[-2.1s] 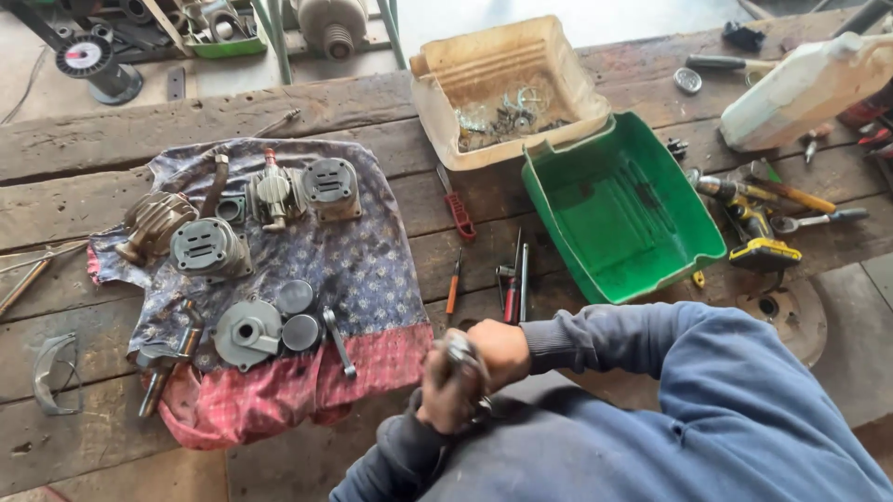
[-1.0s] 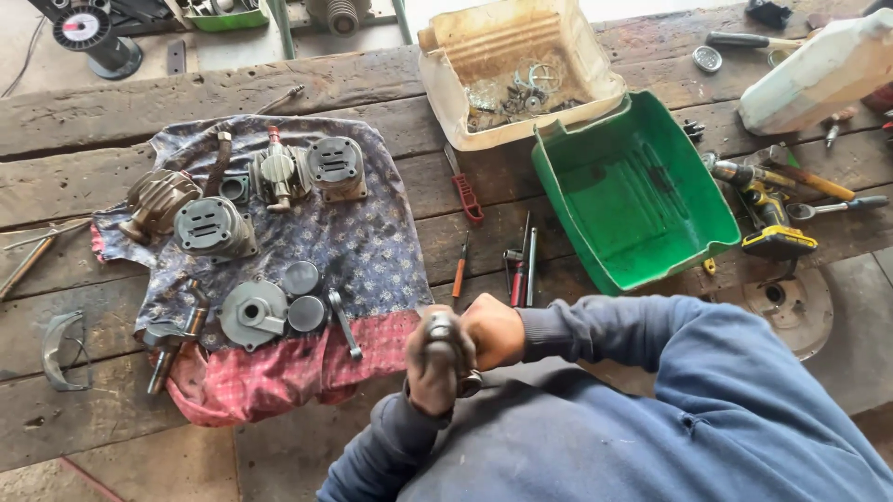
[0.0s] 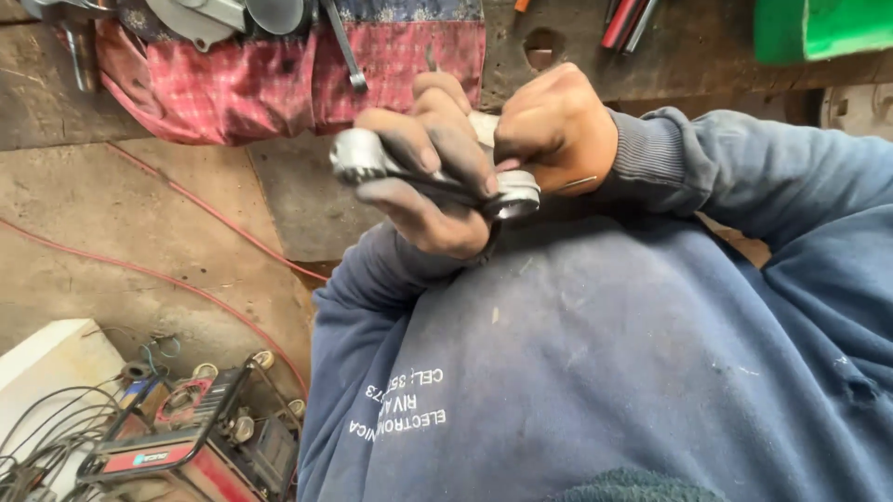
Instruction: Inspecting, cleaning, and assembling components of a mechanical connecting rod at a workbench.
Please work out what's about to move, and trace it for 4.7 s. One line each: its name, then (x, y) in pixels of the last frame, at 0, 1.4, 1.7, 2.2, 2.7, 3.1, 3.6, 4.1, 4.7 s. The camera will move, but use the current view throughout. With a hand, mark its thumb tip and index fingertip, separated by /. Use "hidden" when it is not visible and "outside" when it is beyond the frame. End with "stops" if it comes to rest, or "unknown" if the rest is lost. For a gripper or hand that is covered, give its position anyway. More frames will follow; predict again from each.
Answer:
metal connecting rod with dipper: (435, 179) (524, 205) (429, 231) (387, 195) (402, 227) (407, 189) (369, 200) (384, 197) (421, 192)
strip of emery cloth: (486, 132) hidden (479, 151) (544, 157) (530, 145) (529, 139) (542, 151) (540, 161) (546, 147)
left hand: (370, 190)/(427, 149) (526, 218)/(537, 210) (465, 261)/(411, 207) (294, 186)/(381, 171) (301, 238)/(385, 199) (313, 168)/(400, 165) (289, 180)/(365, 170) (299, 164)/(386, 164) (347, 155)/(408, 165)
right hand: (498, 182)/(519, 159) (525, 224)/(493, 178) (494, 206)/(515, 186) (544, 201)/(562, 186) (531, 199)/(541, 180) (525, 204)/(545, 183) (524, 212)/(561, 188) (522, 215)/(553, 192) (543, 189)/(531, 175)

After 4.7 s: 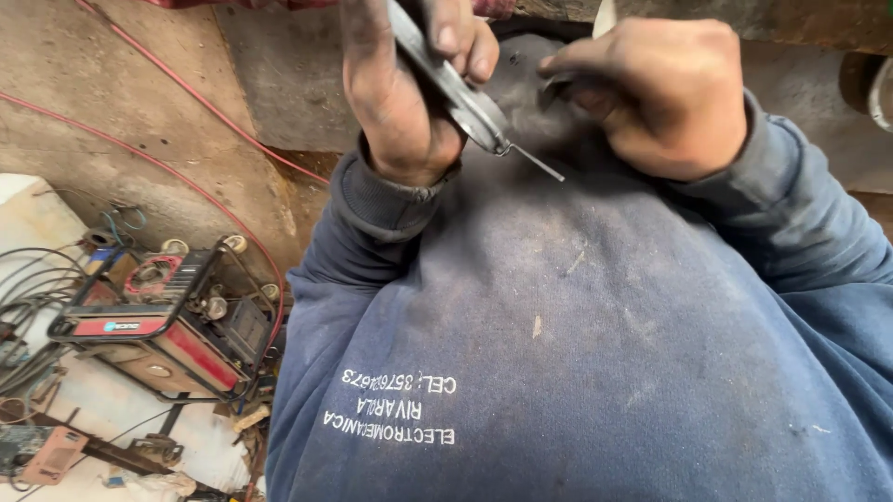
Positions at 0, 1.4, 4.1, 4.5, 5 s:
metal connecting rod with dipper: (435, 70) (530, 80) (552, 65) (546, 24) outside
left hand: outside/(425, 31) (493, 49)/(495, 19) (535, 25)/outside outside outside
right hand: (581, 93)/(571, 71) (510, 115)/(538, 105) (575, 73)/(574, 71) (551, 40)/(558, 31) (572, 94)/(588, 31)

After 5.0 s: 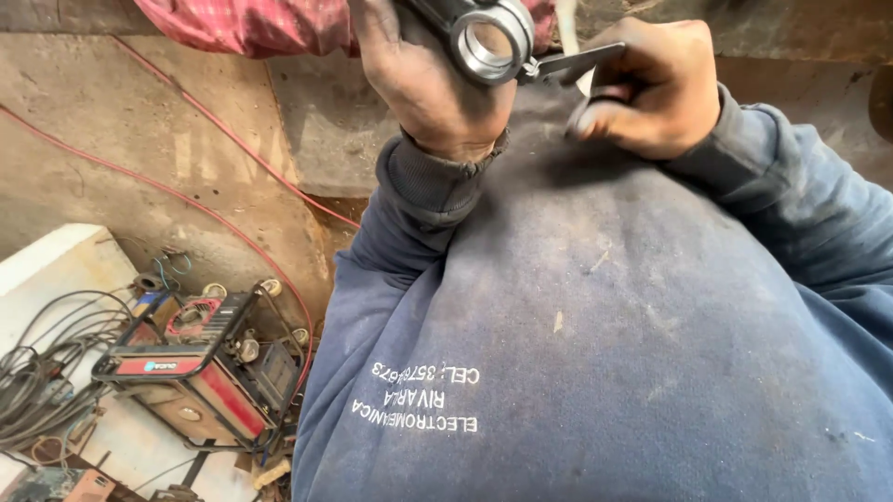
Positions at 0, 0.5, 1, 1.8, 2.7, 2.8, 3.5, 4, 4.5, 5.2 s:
metal connecting rod with dipper: (453, 14) (476, 57) (499, 73) (535, 125) (515, 102) (517, 106) (495, 102) (505, 99) (506, 96) (502, 112)
strip of emery cloth: (579, 77) (575, 84) (572, 116) (598, 142) hidden hidden hidden hidden hidden hidden
left hand: outside (442, 50)/(480, 58) (494, 164)/(463, 77) (539, 166)/(515, 110) (521, 132)/(508, 102) (526, 133)/(509, 101) (508, 127)/(502, 102) (514, 125)/(507, 104) (513, 126)/(506, 105) (512, 140)/(502, 103)
right hand: (571, 126)/(583, 71) (559, 131)/(570, 68) (567, 124)/(563, 82) (598, 97)/(610, 103) (517, 84)/(530, 93) (525, 83)/(535, 95) (521, 68)/(550, 63) (536, 65)/(554, 68) (541, 59)/(570, 52) (552, 73)/(565, 65)

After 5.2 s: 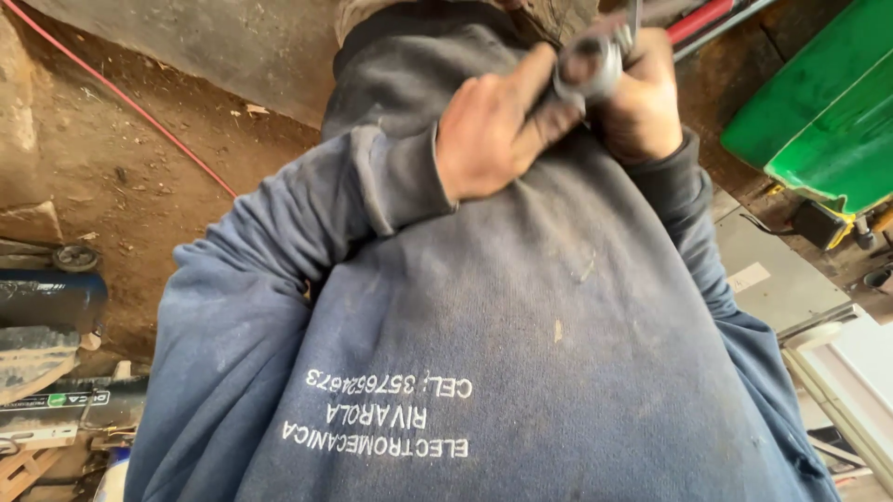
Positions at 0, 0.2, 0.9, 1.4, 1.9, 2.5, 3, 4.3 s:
metal connecting rod with dipper: (579, 72) (575, 68) (609, 57) (595, 114) (659, 243) (618, 139) (563, 131) (550, 152)
strip of emery cloth: hidden hidden hidden (599, 57) (614, 21) (647, 113) (621, 101) (648, 106)
left hand: (587, 111)/(569, 60) (580, 100)/(557, 77) (603, 101)/(583, 55) (614, 153)/(598, 70) (630, 226)/(676, 189) (588, 145)/(640, 104) (564, 159)/(603, 140) (594, 161)/(578, 162)
right hand: (593, 58)/(599, 57) (581, 53)/(584, 69) (634, 20)/(657, 35) (621, 70)/(629, 67) (605, 42)/(607, 38) (700, 94)/(677, 98) (613, 199)/(596, 163) (586, 217)/(584, 210)

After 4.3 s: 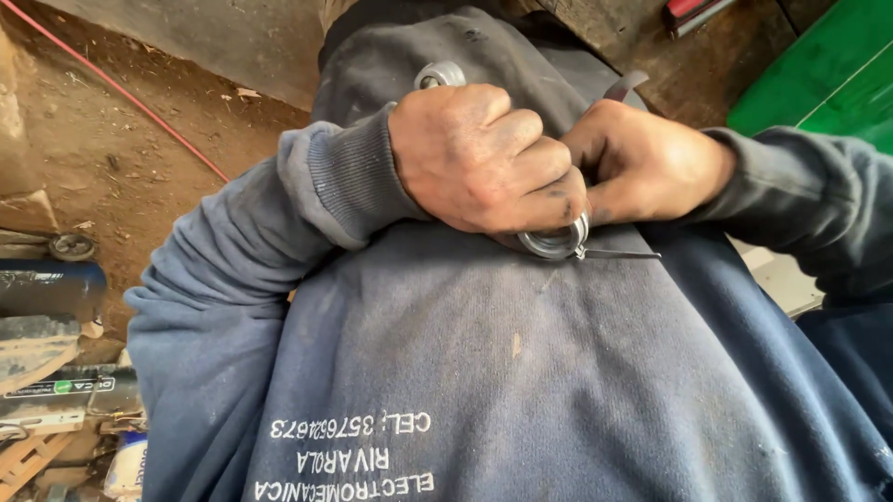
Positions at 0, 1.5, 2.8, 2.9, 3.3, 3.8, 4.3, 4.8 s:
metal connecting rod with dipper: (502, 162) (500, 146) (525, 141) (531, 116) (545, 158) (532, 143) (507, 106) (536, 75)
strip of emery cloth: (621, 92) (601, 85) (601, 88) (640, 67) (579, 103) (596, 87) (639, 54) (695, 58)
left hand: (552, 168)/(535, 170) (587, 170)/(569, 134) (567, 163)/(579, 157) (602, 155)/(596, 91) (565, 206)/(581, 207) (587, 191)/(578, 177) (580, 166)/(589, 105) (606, 133)/(604, 25)
right hand: (560, 223)/(561, 212) (549, 192)/(552, 190) (544, 194)/(535, 189) (562, 138)/(552, 144) (542, 215)/(524, 200) (541, 198)/(520, 183) (542, 142)/(528, 136) (547, 86)/(555, 106)

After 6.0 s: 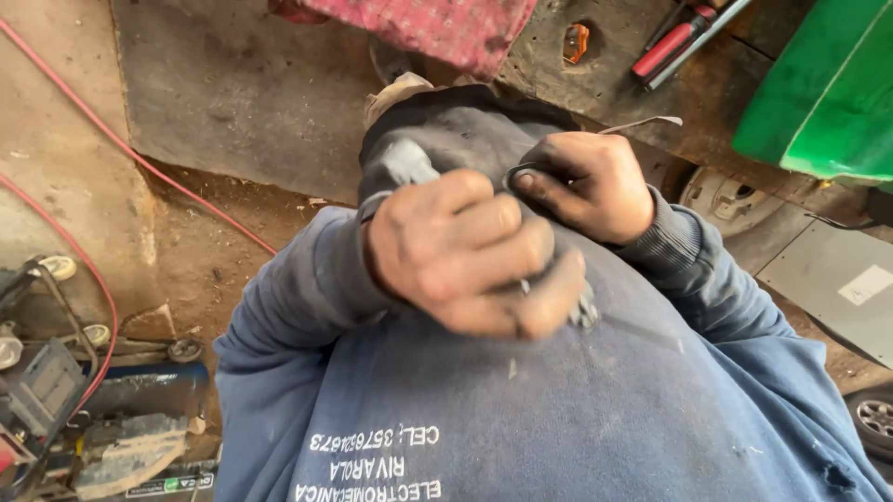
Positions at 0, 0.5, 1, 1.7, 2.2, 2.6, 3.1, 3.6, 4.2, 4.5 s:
metal connecting rod with dipper: (495, 237) (473, 254) (460, 257) (471, 227) (466, 212) (453, 191) (452, 197) (448, 201) (454, 236) (452, 265)
strip of emery cloth: (607, 132) (540, 130) (571, 142) (535, 200) (532, 192) (530, 213) (589, 155) (528, 205) (549, 150) (541, 159)
left hand: (538, 261)/(572, 256) (423, 349)/(469, 287) (389, 333)/(459, 274) (439, 310)/(470, 256) (469, 291)/(483, 256) (463, 308)/(464, 265) (475, 294)/(465, 245) (476, 290)/(471, 249) (456, 335)/(445, 241) (414, 340)/(453, 210)
right hand: (521, 185)/(532, 175) (530, 198)/(519, 179) (537, 233)/(539, 178) (502, 347)/(484, 276) (496, 326)/(471, 276) (521, 373)/(465, 297) (513, 244)/(456, 240) (504, 339)/(462, 277) (511, 213)/(500, 169) (515, 213)/(510, 187)

